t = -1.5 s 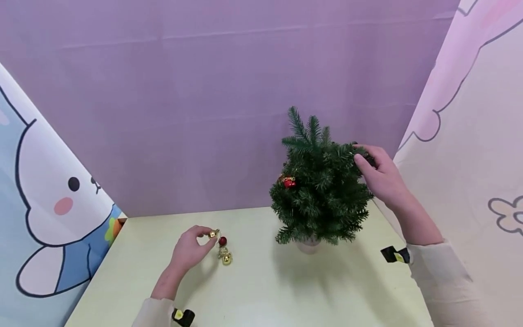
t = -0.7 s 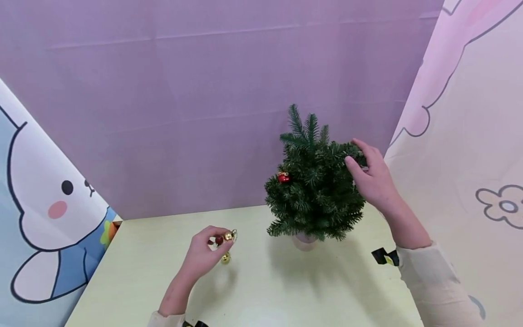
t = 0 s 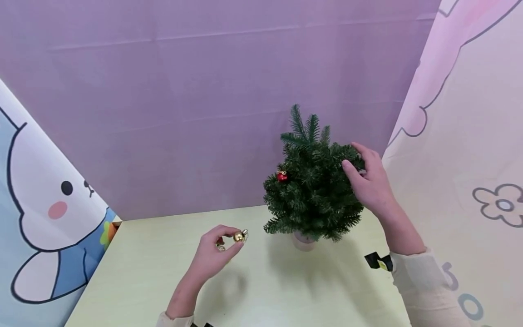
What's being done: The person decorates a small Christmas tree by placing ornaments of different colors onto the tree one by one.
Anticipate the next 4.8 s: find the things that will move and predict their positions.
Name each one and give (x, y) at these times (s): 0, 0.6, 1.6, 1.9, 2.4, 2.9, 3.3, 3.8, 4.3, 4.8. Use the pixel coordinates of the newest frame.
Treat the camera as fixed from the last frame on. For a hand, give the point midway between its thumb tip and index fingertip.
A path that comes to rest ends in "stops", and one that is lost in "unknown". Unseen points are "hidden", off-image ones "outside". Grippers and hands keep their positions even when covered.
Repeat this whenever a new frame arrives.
shiny gold ball ornament: (239, 237) (251, 233) (262, 229) (262, 231) (262, 234) (262, 235) (262, 233) (260, 240) (256, 243) (263, 257)
left hand: (241, 239) (255, 236) (265, 230) (266, 231) (265, 235) (264, 236) (262, 235) (261, 241) (258, 244) (264, 245)
right hand: (347, 150) (350, 151) (314, 223) (284, 248) (273, 245) (273, 238) (271, 237) (270, 237) (270, 240) (267, 245)

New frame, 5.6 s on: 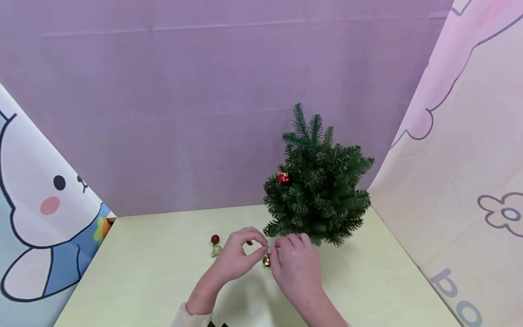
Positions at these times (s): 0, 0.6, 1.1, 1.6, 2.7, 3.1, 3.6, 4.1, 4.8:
shiny gold ball ornament: (266, 262) (275, 240) stops
left hand: (267, 249) (270, 233) (274, 225) (274, 231) (255, 241) (236, 249) (219, 247) (207, 248) (208, 247)
right hand: (273, 248) (280, 238) (282, 233) (279, 236) (363, 172) (368, 139) (355, 143) (353, 146) (355, 147)

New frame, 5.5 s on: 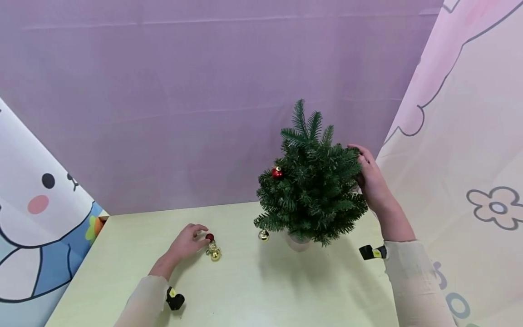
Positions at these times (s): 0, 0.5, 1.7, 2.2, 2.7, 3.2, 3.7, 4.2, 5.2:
dark red ball ornament: (209, 237) (212, 236) (207, 236) (207, 238) (224, 232) (250, 218) (277, 213) (297, 208) (319, 205)
left hand: (207, 237) (210, 236) (206, 238) (201, 237) (213, 231) (233, 217) (257, 211) (275, 203) (289, 200)
right hand: (352, 149) (352, 150) (352, 152) (352, 149) (352, 151) (352, 151) (352, 152) (356, 150) (306, 209)

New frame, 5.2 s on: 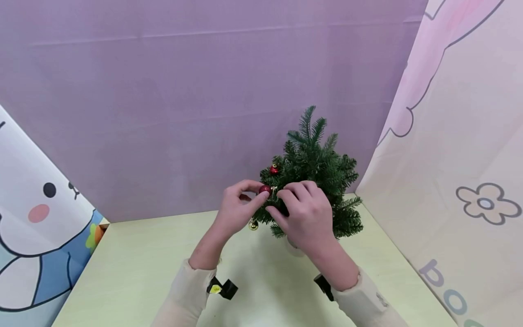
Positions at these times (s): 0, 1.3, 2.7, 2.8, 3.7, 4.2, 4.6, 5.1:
dark red ball ornament: (265, 191) (275, 213) (275, 208) (275, 208) (277, 209) (277, 205) (277, 204) (276, 215)
left hand: (266, 191) (267, 204) (275, 193) (275, 192) (277, 194) (277, 191) (278, 189) (273, 203)
right hand: (273, 201) (276, 195) (285, 192) (284, 192) (290, 201) (291, 198) (290, 195) (285, 192)

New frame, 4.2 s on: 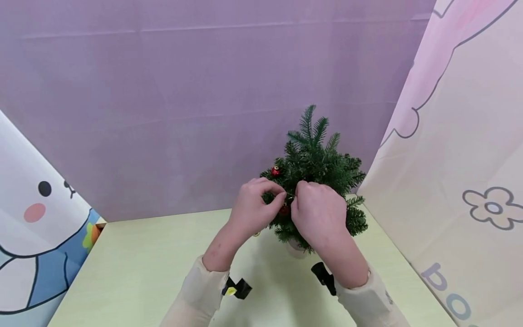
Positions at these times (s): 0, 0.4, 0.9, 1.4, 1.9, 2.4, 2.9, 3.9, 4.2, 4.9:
small green Christmas tree: (311, 187) (311, 187) (311, 187) (311, 187) (311, 187) (311, 187) (311, 187) (312, 192) (320, 194) (333, 192)
shiny gold ball ornament: hidden hidden hidden hidden (215, 261) (215, 261) (215, 261) (218, 268) (225, 281) (243, 305)
left hand: (284, 196) (284, 193) (279, 208) (272, 211) (233, 223) (206, 240) (202, 250) (215, 272) (220, 284) (234, 308)
right hand: (300, 202) (299, 199) (292, 196) (310, 190) (344, 174) (358, 155) (363, 155) (356, 164) (360, 168) (367, 171)

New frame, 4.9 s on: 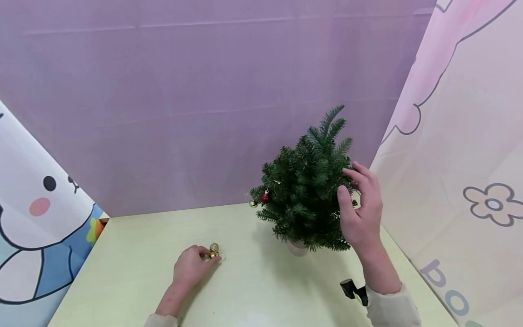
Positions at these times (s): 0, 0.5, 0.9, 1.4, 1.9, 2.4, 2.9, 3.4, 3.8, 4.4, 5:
small green Christmas tree: (308, 191) (310, 191) (313, 190) (318, 190) stops
shiny gold ball ornament: (213, 254) (214, 257) (219, 257) (236, 262) (247, 257) (253, 255) (258, 252) (265, 250) (269, 248) (277, 248) (279, 251)
left hand: (213, 258) (215, 259) (220, 257) (233, 262) (243, 257) (250, 255) (255, 251) (261, 250) (264, 247) (270, 247) (270, 251)
right hand: (341, 178) (340, 181) (340, 182) (341, 185) (340, 186) (338, 178) (330, 176) (340, 181) (322, 237) (287, 254) (286, 255)

